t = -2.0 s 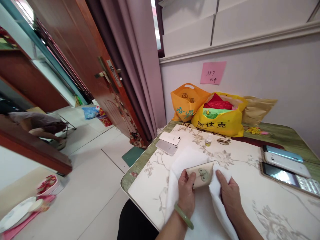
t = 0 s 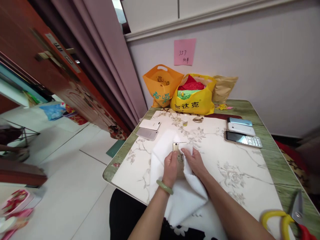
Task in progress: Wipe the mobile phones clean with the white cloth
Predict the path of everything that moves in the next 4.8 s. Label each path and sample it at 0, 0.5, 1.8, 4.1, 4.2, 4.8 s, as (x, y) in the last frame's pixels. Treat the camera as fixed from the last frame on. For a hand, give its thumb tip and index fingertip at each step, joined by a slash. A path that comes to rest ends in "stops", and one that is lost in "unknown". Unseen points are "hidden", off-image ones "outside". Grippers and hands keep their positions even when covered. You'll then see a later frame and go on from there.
gold smartphone with ring holder: (179, 159) (168, 151) (174, 153) (178, 162) (181, 165) (166, 153)
left hand: (177, 152)/(180, 158) (162, 150)/(169, 149) (171, 151)/(170, 147) (173, 152)/(173, 152) (179, 154)/(179, 153) (159, 150)/(161, 152)
right hand: (182, 150)/(182, 152) (176, 162)/(176, 159) (187, 148)/(188, 149) unknown

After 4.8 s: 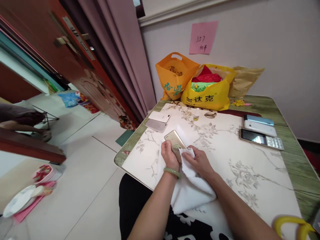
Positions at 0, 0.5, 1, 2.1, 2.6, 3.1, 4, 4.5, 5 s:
gold smartphone with ring holder: (176, 145) (182, 143) (184, 138) (175, 144) (183, 144) (184, 151) (181, 146) (180, 144) (179, 150)
white cloth: (189, 179) (191, 180) (189, 177) (198, 170) (193, 169) (186, 169) (183, 172) (186, 175) (185, 172)
left hand: (170, 141)/(171, 143) (179, 142)/(173, 135) (186, 144)/(184, 142) (167, 140)/(174, 136) (178, 138)/(187, 136) (182, 141)/(188, 139) unknown
right hand: (185, 154)/(187, 156) (187, 152)/(186, 151) (189, 148)/(188, 148) (220, 145)/(217, 152) (217, 143)/(210, 135) (183, 141)/(189, 126) (170, 158)/(171, 138) (183, 148)/(187, 132) (179, 140)/(179, 128)

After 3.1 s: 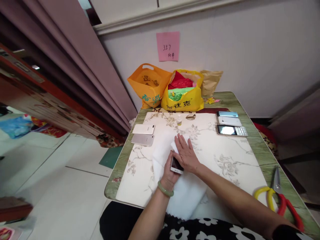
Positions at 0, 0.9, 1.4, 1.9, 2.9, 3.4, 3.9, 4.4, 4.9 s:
gold smartphone with ring holder: (177, 162) (173, 158) (172, 157) (172, 163) (177, 154) (175, 161) (168, 146) (172, 166) (176, 160)
white cloth: (183, 181) (181, 186) (184, 187) (183, 184) (187, 177) (184, 185) (183, 189) (182, 188) (181, 187)
right hand: (174, 153)/(176, 137) (166, 175)/(162, 155) (175, 160)/(176, 145) (170, 154)/(167, 142) (195, 142)/(193, 138) (174, 144)/(174, 145) (179, 149)/(176, 152) (177, 153)/(176, 154) (180, 139)/(177, 144)

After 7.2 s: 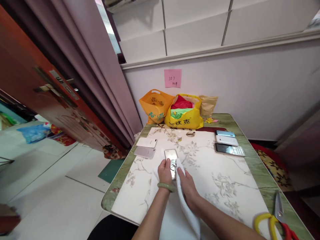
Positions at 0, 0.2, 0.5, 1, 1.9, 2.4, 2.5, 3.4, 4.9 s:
gold smartphone with ring holder: (172, 163) (175, 173) (174, 171) (175, 171) (179, 171) (182, 174) (182, 174) hidden hidden
white cloth: (180, 203) (179, 200) (175, 194) (182, 192) (190, 196) (190, 200) (186, 200) (174, 187) (171, 182)
left hand: (170, 158)/(170, 165) (175, 166)/(173, 173) (175, 165)/(174, 172) (171, 164)/(172, 169) (183, 170)/(179, 170) (179, 183)/(179, 176) (180, 187)/(181, 181) unknown
right hand: (179, 167)/(175, 167) (180, 157)/(177, 162) (178, 157)/(176, 161) (196, 161)/(192, 162) (219, 168)/(212, 167) (207, 173)/(206, 165) (203, 171)/(202, 162) (172, 169)/(174, 157) (171, 168)/(171, 158)

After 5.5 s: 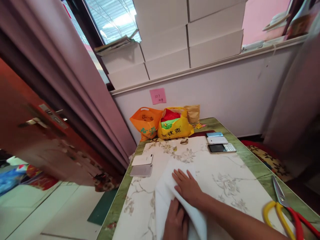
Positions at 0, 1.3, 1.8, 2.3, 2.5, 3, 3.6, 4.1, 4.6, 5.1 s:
gold smartphone with ring holder: hidden (186, 190) (185, 185) (185, 190) (176, 200) (179, 191) stops
white cloth: (178, 197) (193, 218) (188, 213) (194, 214) (185, 214) (186, 218) (186, 221) (187, 219) (186, 214) (185, 217)
left hand: (185, 216)/(188, 201) (192, 208)/(189, 204) (196, 201)/(182, 185) (183, 205)/(177, 184) (180, 201)/(169, 181) (183, 201)/(169, 181) (183, 201)/(169, 181) (182, 201)/(171, 183) (183, 201)/(172, 184) (178, 201)/(171, 184)
right hand: (177, 186)/(173, 174) (196, 186)/(192, 176) (207, 184)/(207, 180) (205, 174)/(200, 167) (182, 176)/(180, 169) (185, 192)/(182, 174) (185, 200)/(182, 180) (183, 197)/(181, 177) (185, 197)/(182, 179) (183, 181)/(178, 174)

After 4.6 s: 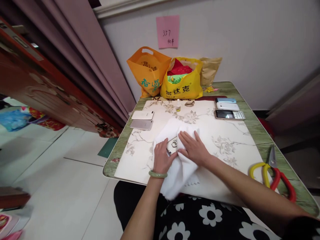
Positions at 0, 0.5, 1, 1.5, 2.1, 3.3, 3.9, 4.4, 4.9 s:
white cloth: (178, 161) (177, 163) (176, 165) (179, 161) (182, 161) (180, 168) (179, 167) (180, 169) (182, 170)
left hand: (177, 152)/(169, 139) (172, 151)/(167, 138) (161, 149)/(160, 137) (169, 148)/(170, 144) (176, 144)/(179, 141) (174, 152)/(172, 141) (175, 153)/(172, 141) (174, 155)/(171, 141) (171, 151)/(172, 143)
right hand: (179, 149)/(179, 135) (180, 137)/(176, 131) (181, 165)/(176, 162) (196, 146)/(196, 149) (200, 148)/(192, 142) (178, 165)/(178, 141) (178, 154)/(178, 140) (179, 158)/(179, 142) (184, 157)/(180, 145)

